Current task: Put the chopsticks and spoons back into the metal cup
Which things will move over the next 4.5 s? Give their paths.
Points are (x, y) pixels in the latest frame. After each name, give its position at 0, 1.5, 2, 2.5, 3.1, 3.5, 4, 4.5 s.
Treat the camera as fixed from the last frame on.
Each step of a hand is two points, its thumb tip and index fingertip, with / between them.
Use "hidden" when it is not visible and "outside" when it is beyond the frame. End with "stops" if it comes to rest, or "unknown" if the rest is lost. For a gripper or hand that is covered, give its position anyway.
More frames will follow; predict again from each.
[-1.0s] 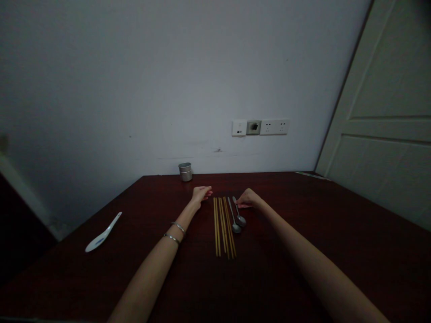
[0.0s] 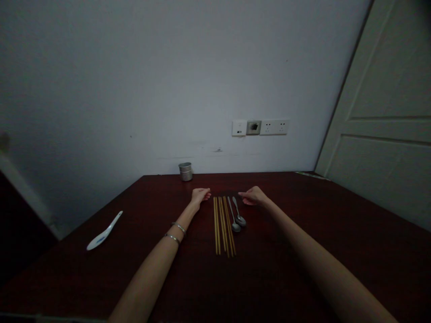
white ceramic soup spoon: (105, 233) hidden hidden (204, 184) (256, 189) (251, 190) (256, 193) (253, 204)
right hand: (238, 194)/(244, 198) (252, 198)/(256, 206) (252, 197)/(256, 204) (246, 187)/(247, 190) (252, 181)/(253, 184) (246, 183)/(249, 186) (253, 187)/(255, 189) (250, 199)/(254, 200)

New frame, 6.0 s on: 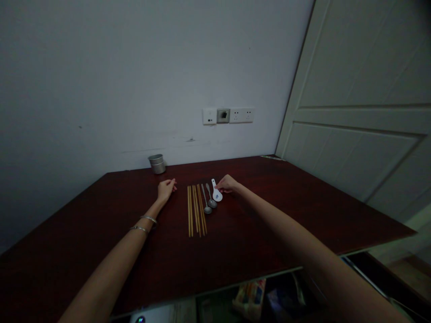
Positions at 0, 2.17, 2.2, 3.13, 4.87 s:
metal cup: (157, 164) (157, 163) (157, 163) (170, 160) hidden
right hand: (214, 188)/(217, 190) (231, 183)/(231, 180) stops

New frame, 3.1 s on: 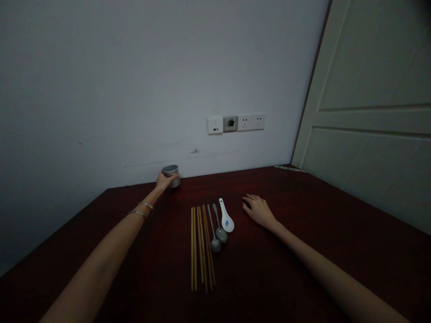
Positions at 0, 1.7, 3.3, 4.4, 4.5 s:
metal cup: (172, 176) hidden (194, 197) stops

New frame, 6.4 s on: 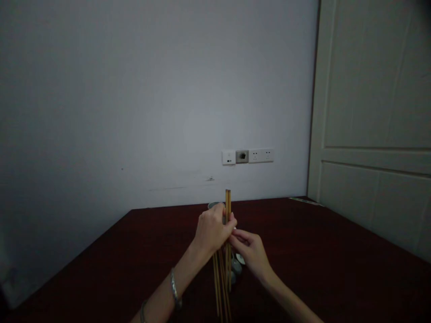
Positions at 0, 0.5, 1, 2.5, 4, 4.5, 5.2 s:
pair of wooden chopsticks: (228, 240) (228, 242) (227, 245) (227, 245) (228, 243) (226, 241) (220, 237)
left hand: (230, 215)/(226, 219) (228, 210)/(228, 209) (227, 211)/(227, 212) (226, 212)/(226, 211) (230, 217)/(231, 216) (228, 216)/(229, 219) (221, 210)/(222, 212)
right hand: (228, 237)/(223, 234) (227, 240)/(220, 240) (226, 242)/(219, 242) (226, 241)/(220, 241) (226, 203)/(223, 200) (225, 204)/(220, 200) (224, 227)/(218, 221)

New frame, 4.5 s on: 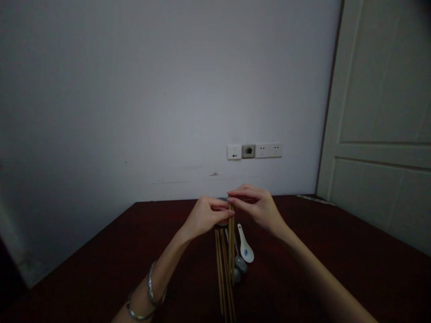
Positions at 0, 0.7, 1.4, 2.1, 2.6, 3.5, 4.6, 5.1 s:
pair of wooden chopsticks: (232, 240) (225, 235) (225, 236) (224, 235) (223, 232) (221, 166) (216, 194) (216, 195)
left hand: (234, 214)/(236, 217) (227, 207)/(228, 208) (227, 208)/(229, 209) (227, 208)/(228, 208) (225, 206)/(225, 204) (195, 207)/(198, 211) (196, 217)/(199, 218) (196, 218)/(199, 219)
right hand: (232, 201)/(227, 196) (230, 224)/(224, 218) (226, 227)/(223, 226) (225, 227)/(222, 225) (222, 224)/(220, 223) (221, 163)/(221, 163) (216, 191)/(216, 192) (215, 193)/(216, 194)

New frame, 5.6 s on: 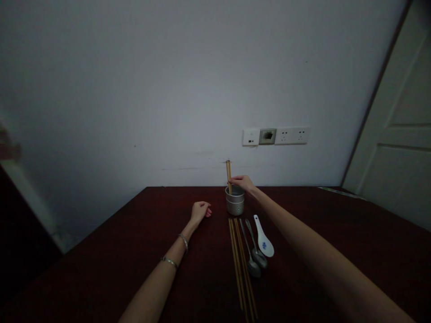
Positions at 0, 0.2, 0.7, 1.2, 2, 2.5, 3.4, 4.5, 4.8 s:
pair of wooden chopsticks: (236, 264) (236, 264) (236, 264) (236, 264) (236, 264) (236, 264) (237, 263) (237, 244) (254, 236)
left hand: (208, 205)/(211, 207) (208, 205)/(211, 207) (207, 205)/(211, 207) (208, 205)/(211, 207) (208, 206)/(212, 207) (211, 207)/(213, 210) (235, 232)/(229, 233) (238, 212)/(233, 216) (252, 201)/(247, 205)
right hand: (229, 181)/(229, 182) (229, 181)/(229, 182) (229, 182)/(229, 183) (229, 183)/(230, 183) (270, 224)/(269, 213) (273, 225)/(271, 217) (274, 226)/(271, 217) (280, 212)/(275, 207) (264, 218)/(254, 211)

